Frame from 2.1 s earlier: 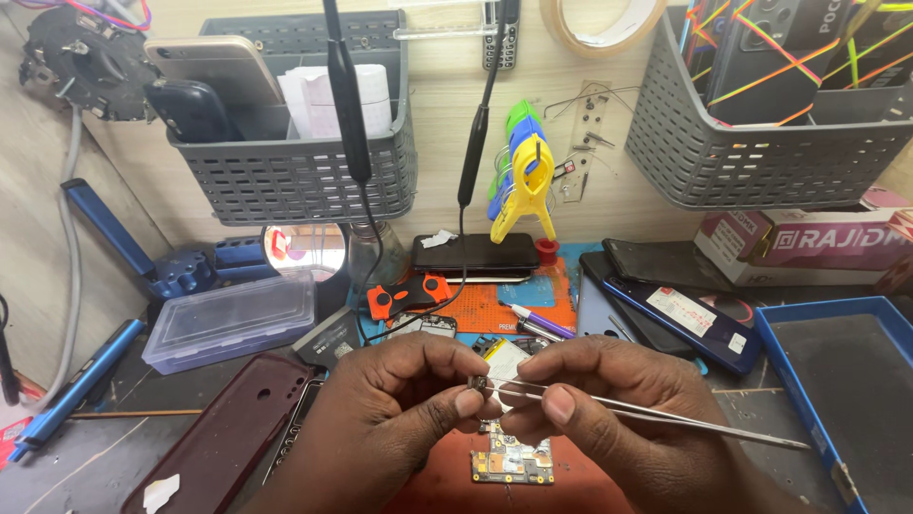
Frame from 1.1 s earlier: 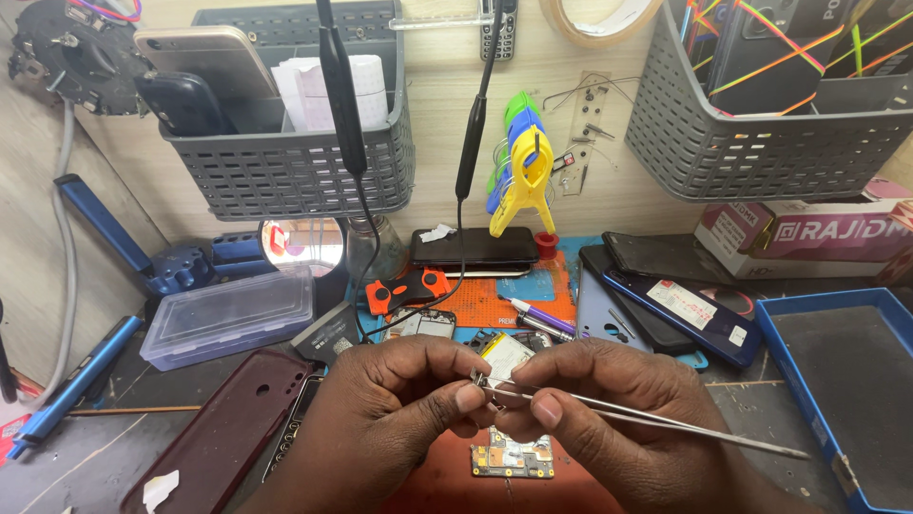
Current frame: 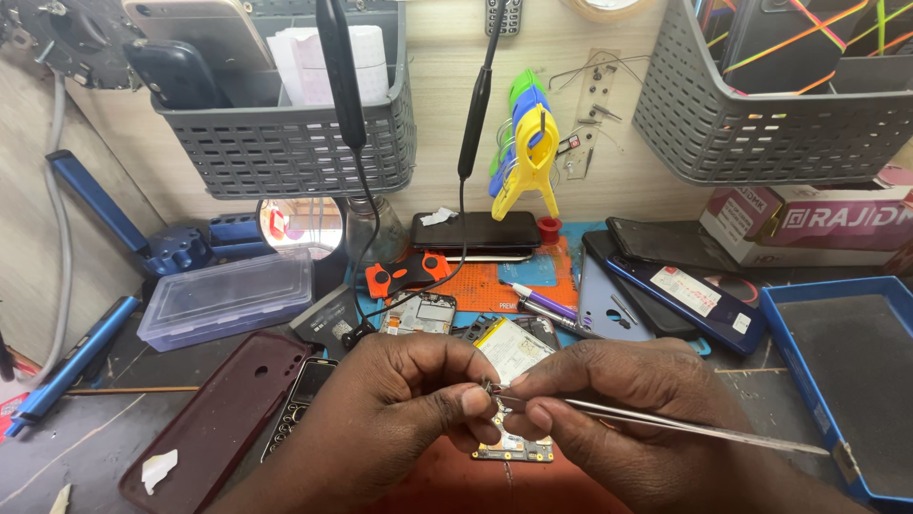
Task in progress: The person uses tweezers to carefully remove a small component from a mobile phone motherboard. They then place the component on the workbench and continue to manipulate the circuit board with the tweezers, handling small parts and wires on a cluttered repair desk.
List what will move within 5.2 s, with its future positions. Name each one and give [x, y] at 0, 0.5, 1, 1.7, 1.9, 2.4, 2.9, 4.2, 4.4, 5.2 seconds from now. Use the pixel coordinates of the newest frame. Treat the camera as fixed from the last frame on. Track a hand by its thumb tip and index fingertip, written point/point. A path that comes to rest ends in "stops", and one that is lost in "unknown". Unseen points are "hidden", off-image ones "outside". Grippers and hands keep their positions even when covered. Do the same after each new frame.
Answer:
long metal tweezers: [662, 421] [679, 472] [501, 447] [652, 418] [652, 416] [660, 428] [655, 409] [664, 419] [665, 421] [651, 453]
tiny dark phone component: [492, 388] [499, 404] [488, 431] [481, 367] [482, 367] [486, 374] [485, 366] [485, 364] [486, 365] [492, 385]
left hand: [483, 396]/[497, 399] [494, 411]/[507, 416] [485, 442]/[497, 446] [474, 381]/[485, 362] [471, 381]/[485, 365] [474, 385]/[487, 373] [479, 381]/[489, 362] [474, 383]/[482, 362] [474, 382]/[484, 360] [481, 396]/[492, 384]
right hand: [542, 419]/[526, 407] [535, 460]/[533, 418] outside/[524, 472] [552, 397]/[528, 377] [555, 393]/[526, 376] [549, 405]/[525, 392] [556, 389]/[527, 372] [561, 385]/[541, 369] [559, 386]/[538, 371] [538, 432]/[532, 402]

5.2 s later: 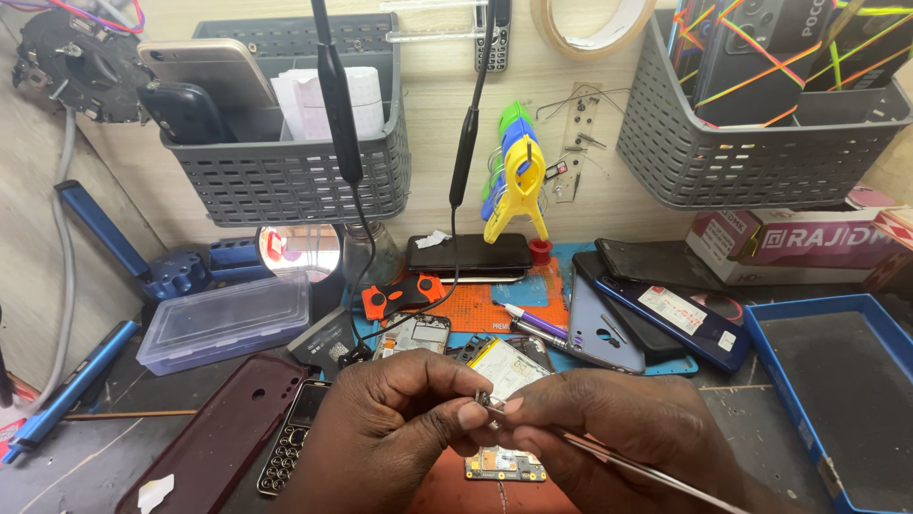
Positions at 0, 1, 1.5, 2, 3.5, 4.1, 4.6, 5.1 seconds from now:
long metal tweezers: [635, 465] [647, 448] [643, 432] [637, 484] [601, 450] [607, 455] [623, 456] [612, 484]
tiny dark phone component: [484, 400] [477, 387] [476, 391] [484, 406] [456, 371] [467, 382] [470, 389] [472, 404]
left hand: [473, 411]/[483, 399] [467, 398]/[477, 382] [466, 405]/[476, 387] [476, 410]/[484, 403] [447, 381]/[460, 363] [459, 394]/[469, 376] [460, 398]/[471, 386] [466, 413]/[473, 406]
right hand: [526, 446]/[520, 416] [533, 426]/[517, 405] [532, 415]/[513, 402] [521, 449]/[521, 425] [529, 433]/[511, 400] [522, 430]/[501, 404] [528, 422]/[513, 410] [508, 447]/[510, 426]

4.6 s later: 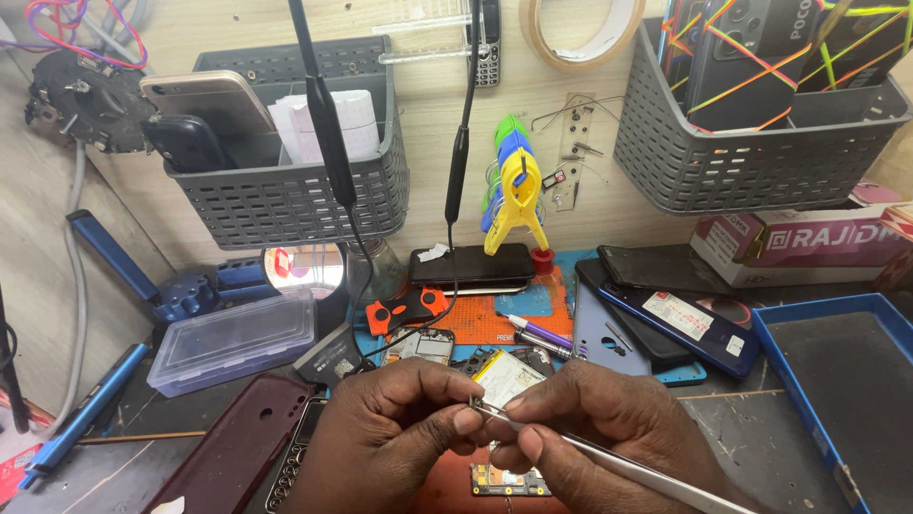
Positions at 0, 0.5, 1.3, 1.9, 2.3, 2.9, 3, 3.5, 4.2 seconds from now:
long metal tweezers: [632, 470] [621, 500] [482, 467] [615, 461] [622, 460] [624, 475] [605, 485] [487, 451] [632, 412]
tiny dark phone component: [476, 404] [480, 419] [473, 446] [469, 391] [473, 396] [479, 406] [482, 408] [479, 432] [470, 392]
left hand: [467, 414]/[477, 401] [474, 428]/[481, 421] [467, 463]/[476, 466] [460, 406]/[471, 387] [464, 408]/[471, 388] [467, 417]/[472, 403] [469, 420]/[476, 406] [476, 450]/[484, 444] [461, 406]/[468, 387]
right hand: [535, 437]/[520, 424] [515, 464]/[515, 443] outside/[500, 473] [532, 440]/[515, 416] [532, 430]/[512, 414] [532, 448]/[515, 433] [524, 450]/[517, 428] [535, 509]/[508, 473] [556, 393]/[523, 380]

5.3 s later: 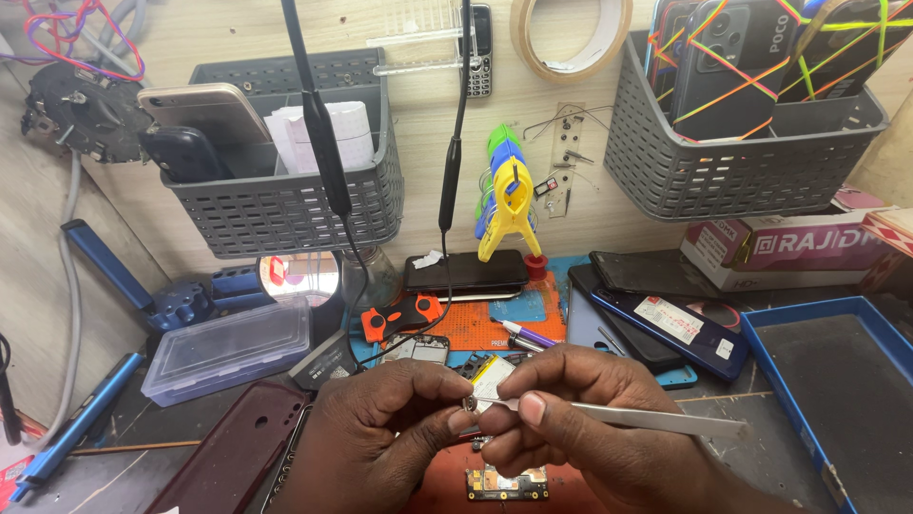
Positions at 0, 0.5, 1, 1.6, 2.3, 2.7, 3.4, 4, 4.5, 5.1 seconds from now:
long metal tweezers: [611, 414] [611, 411] [609, 411] [607, 412] [629, 443] [611, 468] [631, 474] [626, 495] [491, 456] [631, 471]
tiny dark phone component: [469, 404] [469, 402] [469, 402] [470, 407] [460, 400] [467, 406] [472, 420] [478, 435] [476, 439] [464, 415]
left hand: [466, 421]/[465, 403] [467, 421]/[467, 403] [466, 421]/[465, 401] [468, 426]/[461, 405] [451, 413]/[464, 399] [457, 424]/[470, 412] [461, 432]/[475, 426] [470, 444]/[481, 442] [470, 450]/[483, 450] [453, 424]/[466, 414]
right hand: [537, 404]/[505, 393] [540, 395]/[505, 395] [537, 395]/[506, 394] [535, 395]/[505, 396] [532, 424]/[520, 400] [519, 458]/[513, 426] [515, 463]/[511, 437] [511, 472]/[513, 459] [543, 512]/[508, 480] [525, 453]/[510, 432]

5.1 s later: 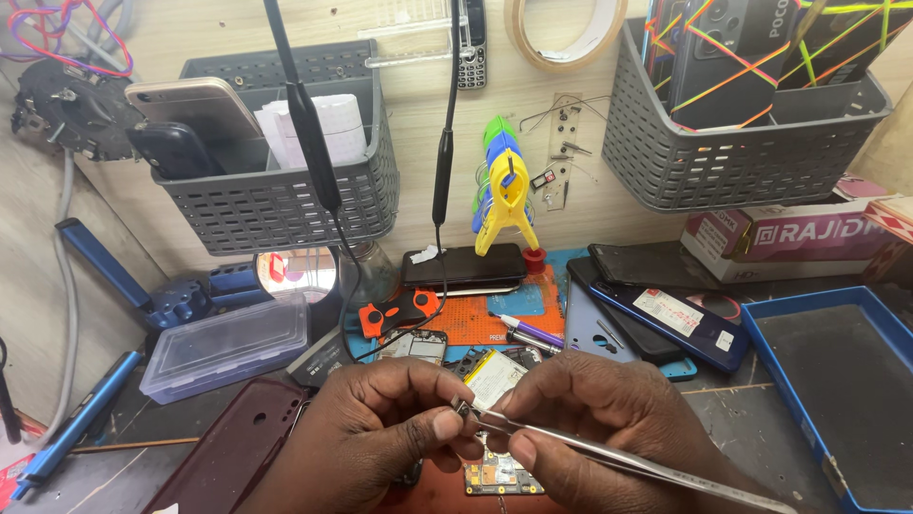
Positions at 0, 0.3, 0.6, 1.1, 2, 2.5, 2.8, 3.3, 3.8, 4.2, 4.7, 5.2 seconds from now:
long metal tweezers: [631, 463] [628, 458] [622, 442] [613, 485] [485, 454] [628, 451] [611, 424] [607, 416] [605, 415] [608, 414] stops
tiny dark phone component: [462, 407] [465, 410] [464, 409] [471, 420] [470, 435] [456, 400] [456, 401] [460, 404] [461, 401] [460, 398] [461, 398] [467, 403]
left hand: [451, 416]/[464, 406] [456, 420]/[470, 409] [455, 418]/[466, 409] [464, 428]/[473, 428] [462, 435]/[475, 441] [450, 407]/[462, 404] [452, 409]/[464, 400] [455, 414]/[464, 405] [454, 415]/[460, 405] [452, 413]/[460, 397] [454, 415]/[460, 401] [459, 416]/[470, 404]
right hand: [522, 445]/[508, 424] [518, 440]/[504, 425] [516, 427]/[501, 417] [512, 465]/[520, 440] [531, 511]/[499, 480] [529, 450]/[523, 428] [517, 422]/[498, 409] [526, 407]/[498, 402] [521, 399]/[497, 406] [530, 393]/[499, 398] [523, 390]/[494, 398] [518, 406]/[502, 409]

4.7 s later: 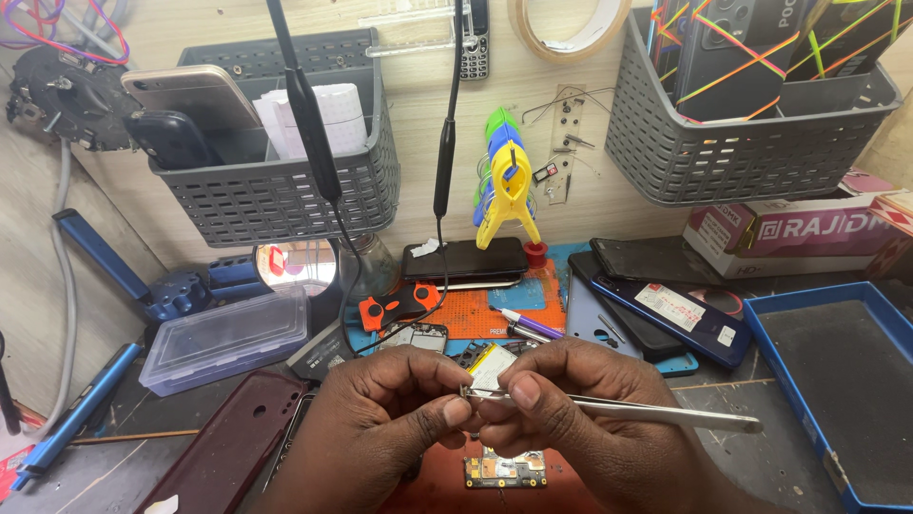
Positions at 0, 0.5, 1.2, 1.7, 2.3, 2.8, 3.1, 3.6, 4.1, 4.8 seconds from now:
long metal tweezers: [615, 408] [620, 411] [622, 414] [619, 407] [620, 424] [627, 434] [621, 438] [619, 442] [619, 438] [617, 432]
left hand: [459, 407]/[465, 394] [465, 409]/[475, 397] [464, 407]/[475, 396] [461, 408]/[469, 392] [464, 405]/[472, 398] [454, 394]/[462, 380] [456, 401]/[465, 390] [456, 399]/[464, 386] [463, 405]/[470, 386] [499, 435]/[494, 412]
right hand: [529, 383]/[499, 391] [524, 400]/[508, 402] [523, 410]/[502, 397] [526, 395]/[500, 388] [514, 415]/[495, 406] [516, 421]/[511, 403] [513, 422]/[498, 409] [505, 423]/[496, 411] [509, 408]/[509, 393] [512, 421]/[513, 388]

